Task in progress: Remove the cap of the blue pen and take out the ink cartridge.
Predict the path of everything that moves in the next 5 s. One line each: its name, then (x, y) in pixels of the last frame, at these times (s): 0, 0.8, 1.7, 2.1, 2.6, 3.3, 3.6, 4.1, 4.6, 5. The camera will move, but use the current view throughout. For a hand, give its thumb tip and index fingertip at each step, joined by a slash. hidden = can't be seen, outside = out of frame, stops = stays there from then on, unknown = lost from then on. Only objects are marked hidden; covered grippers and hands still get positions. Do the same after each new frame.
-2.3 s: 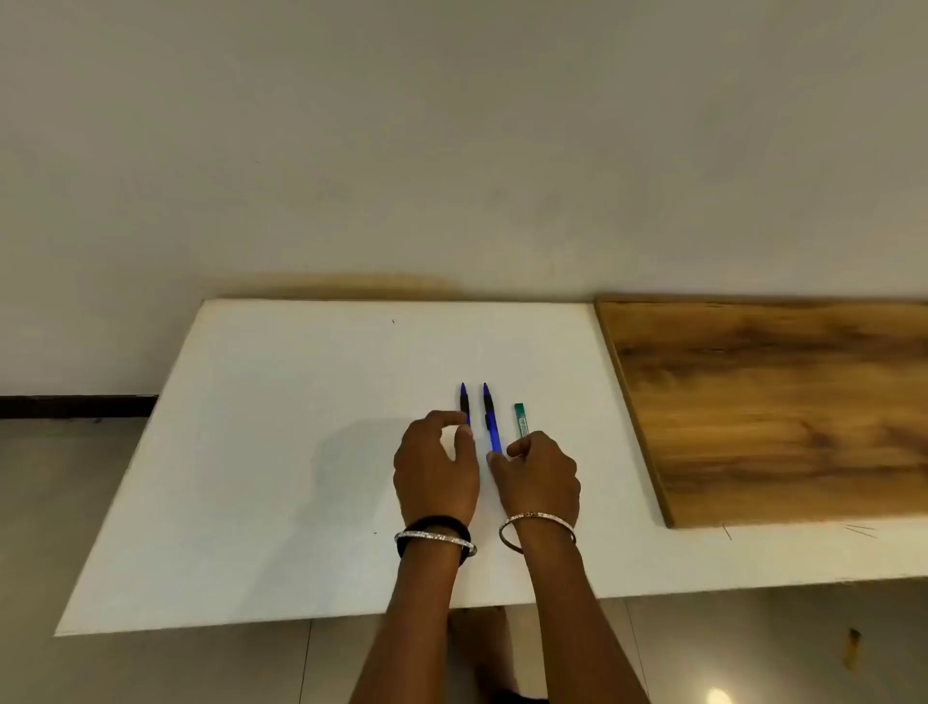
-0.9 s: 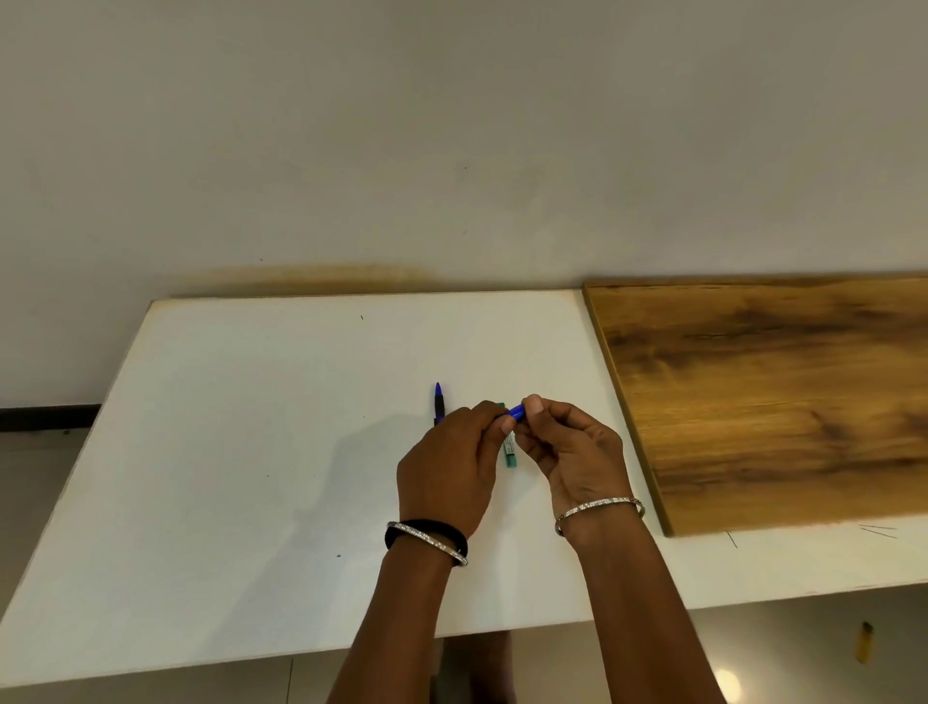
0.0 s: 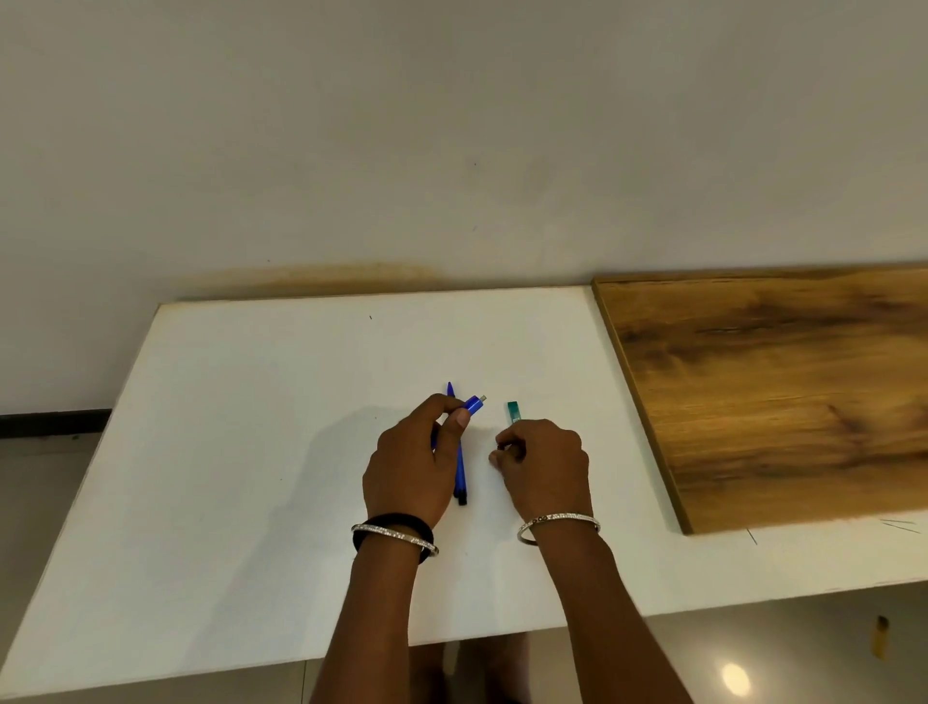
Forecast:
blue mechanical pencil: (455, 421) (466, 428) (459, 424) (459, 417) (455, 417) (470, 413) (462, 409) (483, 420) (470, 417) (473, 417)
teal lead refill case: (515, 417) (515, 417) (515, 417) (522, 428) (533, 432) (511, 413) (502, 416) (518, 425) stops
small green case cap: (512, 406) (512, 406) (512, 406) (514, 403) (521, 410) (507, 382) (498, 384) (530, 415) (548, 434) (561, 448)
small gray eraser plug: (483, 398) (499, 411) (506, 460) stops
left hand: (458, 405)/(461, 408) (474, 413)/(477, 417) (466, 407)/(469, 416) (462, 399)/(477, 414) (463, 400)/(467, 406) (505, 406)/(494, 397) (498, 405)/(491, 407) (519, 419)/(510, 417) (504, 413)/(502, 417) (508, 413)/(505, 410)
right hand: (493, 442)/(502, 429) (525, 398)/(516, 403) (515, 431)/(523, 442) (523, 430)/(543, 427) (526, 436)/(544, 434) (504, 427)/(506, 424) (506, 421)/(505, 409) (534, 403)/(528, 398) (559, 406)/(557, 408) (555, 423)/(562, 430)

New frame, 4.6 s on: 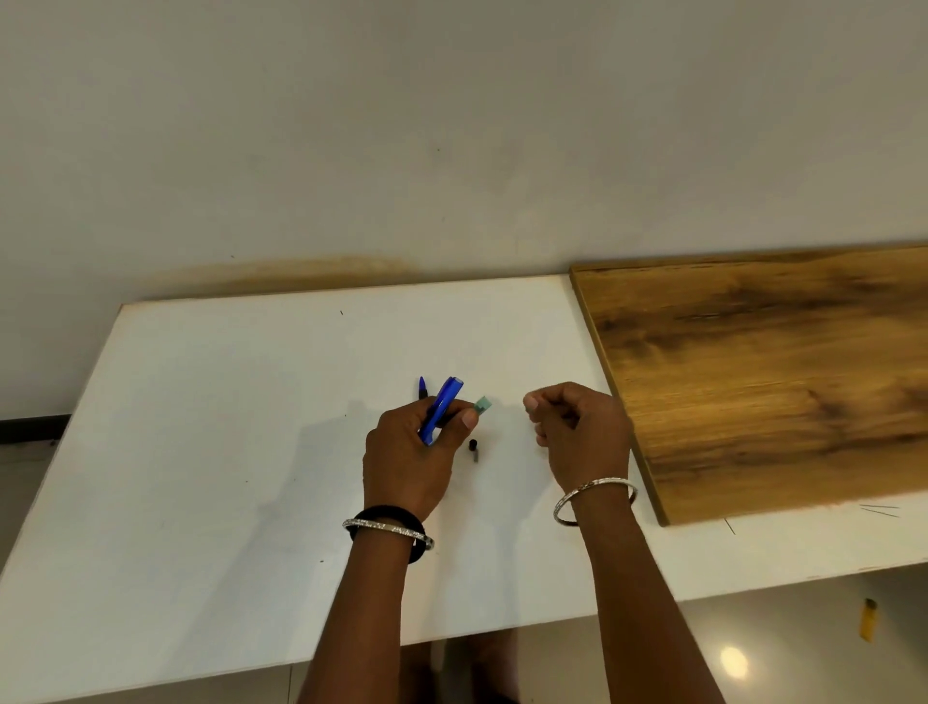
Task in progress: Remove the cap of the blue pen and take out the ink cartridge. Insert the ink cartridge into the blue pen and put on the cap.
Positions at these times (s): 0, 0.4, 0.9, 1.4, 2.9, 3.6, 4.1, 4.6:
blue mechanical pencil: (438, 412) (441, 413) (434, 408) (436, 402) (439, 419) (495, 447) (504, 435) (496, 412)
teal lead refill case: (471, 414) (475, 414) (460, 418) (468, 409) (471, 421) (511, 463) (520, 478) (510, 487)
small green case cap: (521, 428) (536, 442) hidden hidden (535, 441) stops
thin pencil lead: hidden hidden hidden hidden (504, 398) (554, 391) (565, 383) (555, 378)
left hand: (474, 407)/(471, 412) (477, 407)/(475, 404) (480, 408)/(463, 395) (474, 399)/(459, 393) (475, 414)/(469, 413) (525, 456)/(491, 453) (542, 435)/(511, 453) (519, 405)/(515, 406)
right hand: (533, 398)/(531, 401) (531, 416)/(538, 423) (496, 412)/(488, 400) (494, 417)/(485, 401) (532, 369)/(526, 377) (593, 370)/(580, 379) (608, 360)/(595, 368) (605, 347)/(593, 354)

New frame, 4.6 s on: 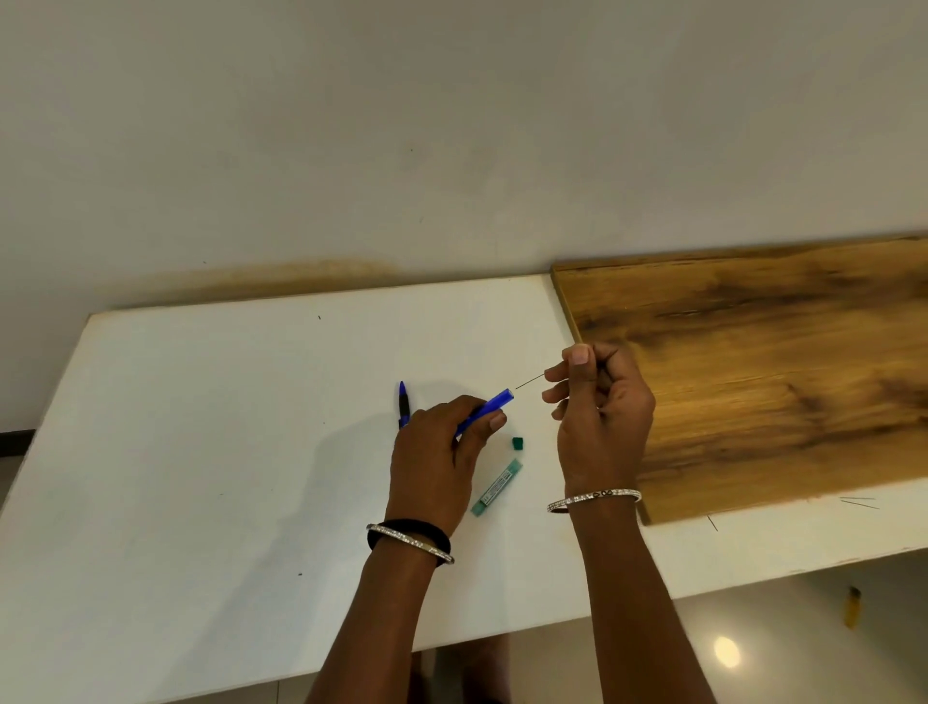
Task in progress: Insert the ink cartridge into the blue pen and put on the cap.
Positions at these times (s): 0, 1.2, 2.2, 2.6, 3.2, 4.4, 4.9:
blue mechanical pencil: (476, 415) (456, 411) (396, 398) (400, 399) (429, 416) (415, 410) (418, 416)
small gray eraser plug: hidden hidden hidden hidden (460, 385) (438, 377) (443, 385)
thin pencil lead: (534, 379) (504, 376) hidden hidden hidden hidden hidden
left hand: (498, 407)/(495, 408) (477, 401)/(473, 395) (407, 380)/(412, 406) (414, 382)/(421, 405) (448, 404)/(443, 397) (432, 397)/(435, 408) (440, 403)/(432, 406)
right hand: (583, 346)/(572, 353) (537, 347)/(529, 354) (449, 457)/(466, 447) (450, 459)/(460, 450) (475, 382)/(473, 381) (435, 443)/(447, 422) (475, 395)/(478, 386)

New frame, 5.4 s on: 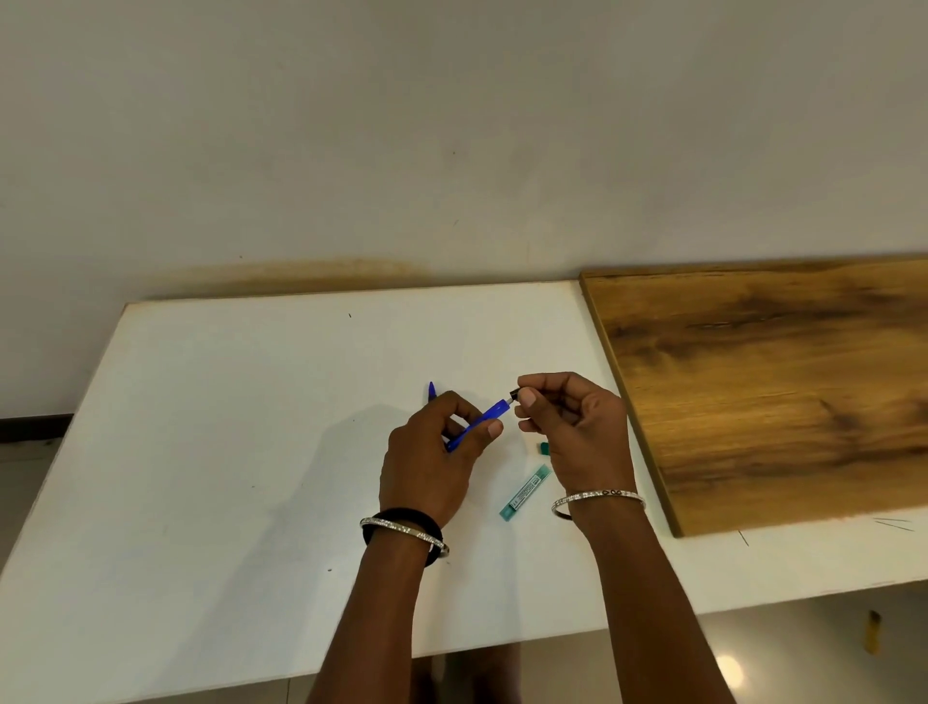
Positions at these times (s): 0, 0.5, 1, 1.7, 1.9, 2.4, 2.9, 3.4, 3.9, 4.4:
blue mechanical pencil: (473, 427) (479, 427) (477, 427) (515, 411) (581, 415) (601, 433) stops
small black pencil cap: (515, 393) (517, 400) (535, 383) (560, 359) (638, 375) (675, 411) (681, 407) (681, 403) stops
left hand: (500, 416)/(480, 422) (502, 417)/(484, 425) (502, 417)/(485, 425) (493, 396)/(500, 435) (485, 414)/(501, 446) (520, 463)/(533, 450) (517, 454)/(533, 449) (514, 452)/(532, 450) (512, 451)/(531, 451) (508, 459)/(524, 457)
right hand: (525, 391)/(522, 381) (524, 397)/(524, 383) (520, 400)/(519, 389) (556, 368)/(528, 372) (642, 369)/(606, 380) (652, 387)/(645, 427) (658, 382)/(648, 425) (658, 380)/(647, 425) stops

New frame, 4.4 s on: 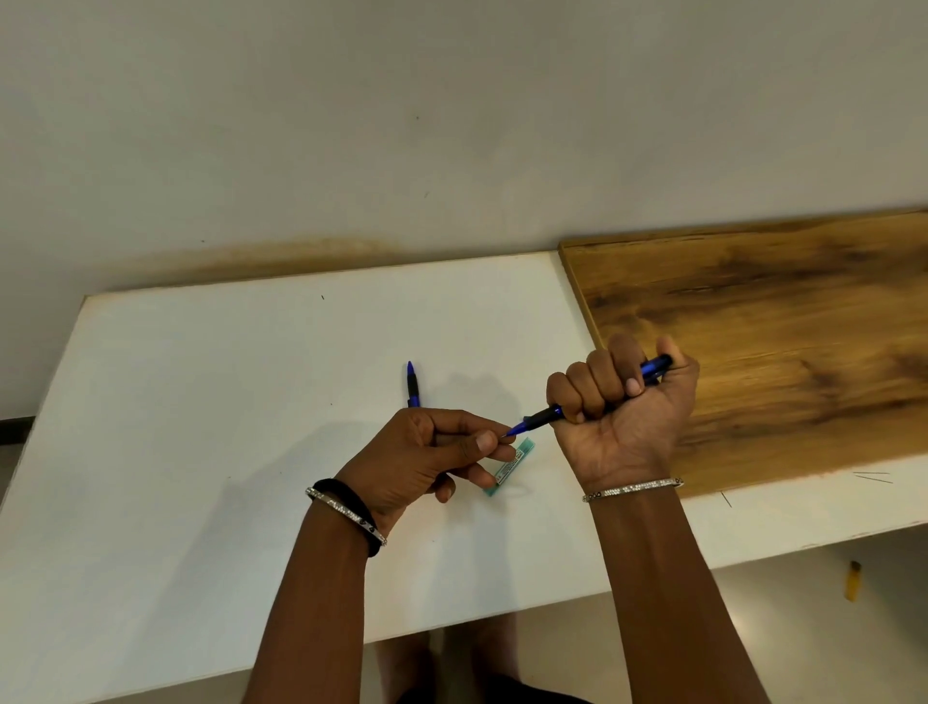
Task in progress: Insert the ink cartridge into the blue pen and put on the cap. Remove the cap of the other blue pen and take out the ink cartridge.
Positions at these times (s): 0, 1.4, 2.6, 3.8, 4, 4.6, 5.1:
blue mechanical pencil: (590, 398) (594, 397) (595, 396) (443, 426) (436, 428) (425, 423) (425, 423)
blue mechanical pencil: (413, 401) (413, 401) (413, 401) (410, 418) (403, 402) (406, 387) (425, 369)
small black pencil cap: (667, 360) (672, 367) (671, 363) (441, 363) (446, 370) hidden hidden
small black pencil cap: hidden hidden hidden hidden (407, 465) (411, 419) (469, 325)
left hand: (494, 433)/(511, 430) (501, 428)/(514, 427) (498, 429)/(514, 425) (420, 414)/(403, 428) (407, 395)/(402, 408) (397, 371)/(403, 359) (436, 364)/(423, 350)
right hand: (649, 338)/(630, 389) (649, 344)/(637, 390) (661, 338)/(635, 388) (433, 401)/(455, 408) (422, 409)/(455, 401) (412, 402)/(404, 360) (440, 358)/(429, 338)

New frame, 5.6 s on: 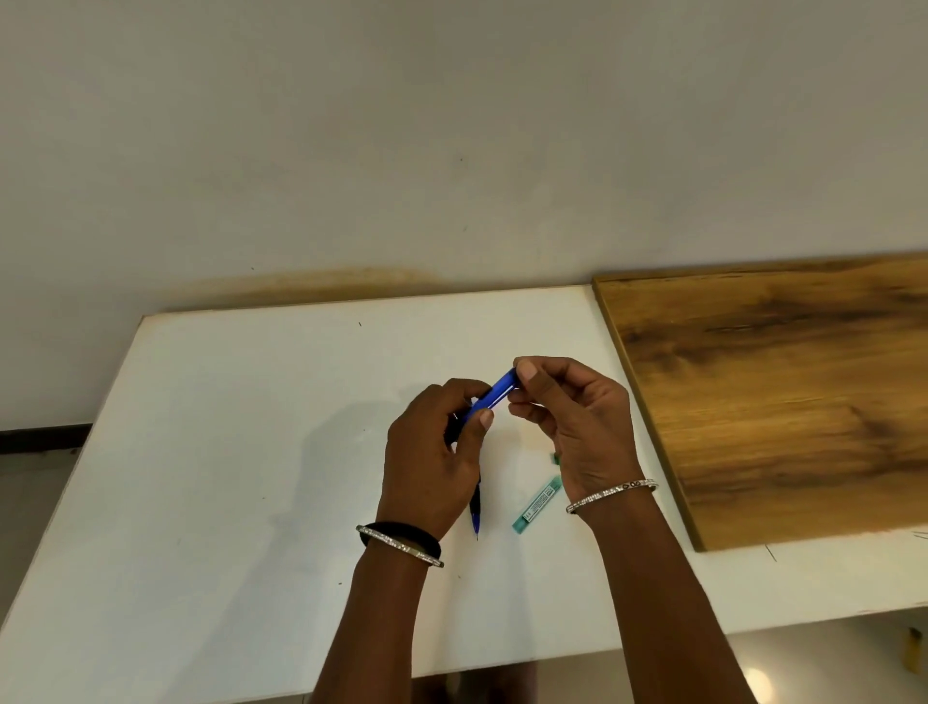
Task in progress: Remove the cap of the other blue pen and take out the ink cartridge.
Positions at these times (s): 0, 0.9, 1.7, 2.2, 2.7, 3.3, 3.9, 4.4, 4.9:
blue mechanical pencil: (477, 406) (467, 421) (473, 430) (466, 428) (470, 426) (525, 471) (529, 452) (477, 406) (463, 401)
teal lead refill case: (538, 504) (538, 504) (538, 504) (538, 504) (538, 504) (545, 501) (546, 475) (528, 418) (513, 410)
small black pencil cap: (519, 373) hidden (519, 428) stops
small gray eraser plug: hidden (501, 389) (535, 389) (554, 389) (533, 439) (535, 438) (535, 438) (535, 438) hidden
left hand: (490, 406)/(489, 390) (476, 406)/(477, 401) (485, 416)/(485, 409) (478, 416)/(482, 414) (481, 409)/(484, 413) (565, 503)/(527, 480) (550, 475)/(529, 464) (523, 417)/(512, 407) (504, 400)/(496, 388)
right hand: (524, 373)/(520, 363) (516, 412)/(523, 411) (512, 387)/(513, 390) (566, 378)/(558, 384) (532, 413)/(537, 419) (575, 406)/(574, 417) (565, 440)/(566, 451) (560, 417)/(548, 410) (545, 424)/(531, 413)

